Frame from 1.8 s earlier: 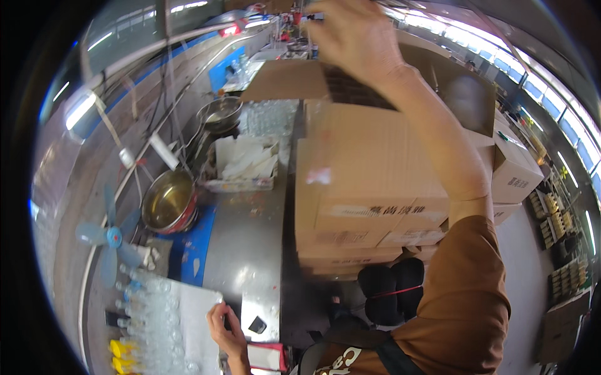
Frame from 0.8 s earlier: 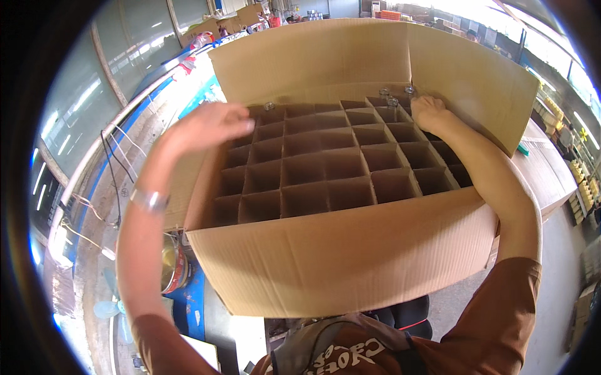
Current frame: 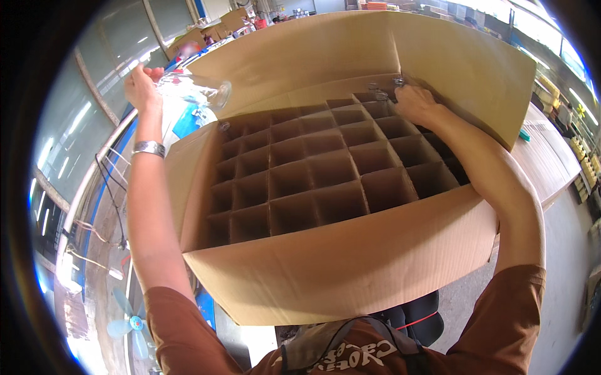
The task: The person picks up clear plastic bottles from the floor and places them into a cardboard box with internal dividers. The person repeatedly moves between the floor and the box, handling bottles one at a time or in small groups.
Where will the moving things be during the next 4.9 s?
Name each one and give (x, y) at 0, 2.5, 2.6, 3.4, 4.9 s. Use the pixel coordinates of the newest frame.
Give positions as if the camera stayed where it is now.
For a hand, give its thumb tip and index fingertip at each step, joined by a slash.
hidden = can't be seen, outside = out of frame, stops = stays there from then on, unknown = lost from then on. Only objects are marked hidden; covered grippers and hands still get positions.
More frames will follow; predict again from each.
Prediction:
clear bottle: (195, 91) outside outside outside outside
clear bottle: (224, 128) outside outside outside hidden
clear bottle: (400, 84) outside outside outside outside
right hand: (400, 102)/(401, 100) outside outside outside outside

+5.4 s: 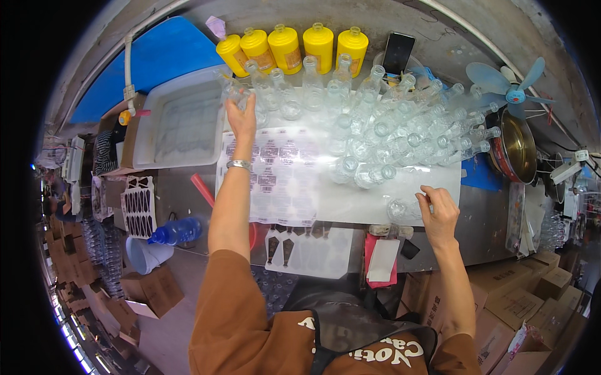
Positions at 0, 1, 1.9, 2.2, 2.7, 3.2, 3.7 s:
clear bottle: (404, 210) (244, 171) hidden hidden hidden hidden hidden
left hand: (254, 95)/(241, 91) (247, 166)/(230, 155) (199, 131)/(195, 128) (404, 226)/(408, 195) (528, 367)/(542, 368) (519, 370)/(536, 364) (519, 370)/(536, 362)
right hand: (420, 196)/(424, 189) (316, 257)/(317, 226) (423, 283)/(427, 277) (503, 354)/(512, 351) unknown

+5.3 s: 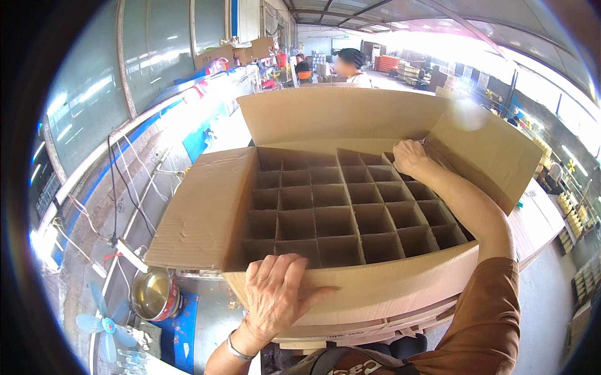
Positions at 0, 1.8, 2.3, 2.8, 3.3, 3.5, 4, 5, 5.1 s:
cardboard box with dividers: (343, 211) (296, 307) (296, 307) (296, 307) (296, 307) (296, 307) (296, 307) (342, 265) (370, 260)
bunch of clear bottles: (413, 150) hidden (168, 374) (159, 365) outside outside outside hidden hidden
left hand: (329, 291)/(303, 265) (243, 366)/(213, 354) outside outside outside outside outside (225, 345)/(223, 332) (204, 300)/(211, 282)

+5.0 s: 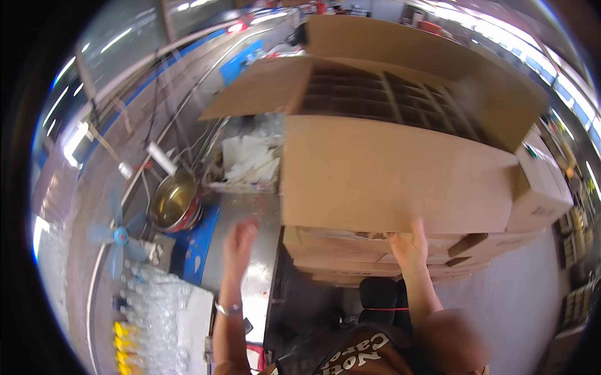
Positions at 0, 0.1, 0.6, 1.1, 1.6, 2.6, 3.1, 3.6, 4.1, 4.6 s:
cardboard box with dividers: (390, 141) (414, 139) (420, 154) (370, 134) (383, 136) (367, 139) (401, 137) (389, 149) (351, 120) (401, 33)
left hand: (254, 227)/(253, 217) (251, 164)/(257, 156) (199, 151)/(199, 135) (186, 152)/(190, 150) (171, 149)/(180, 146) (197, 140)/(198, 130) (235, 139)/(252, 131) (213, 158)/(219, 147) (179, 189)/(184, 177) (253, 12)/(272, 1)
right hand: (416, 218)/(403, 211) (420, 218)/(413, 213) (477, 220)/(510, 188) (458, 113)/(478, 65) (542, 139)/(538, 126) (397, 64)/(412, 34) (539, 112)/(533, 98) (510, 124)/(477, 135) (496, 47)/(475, 62) unknown

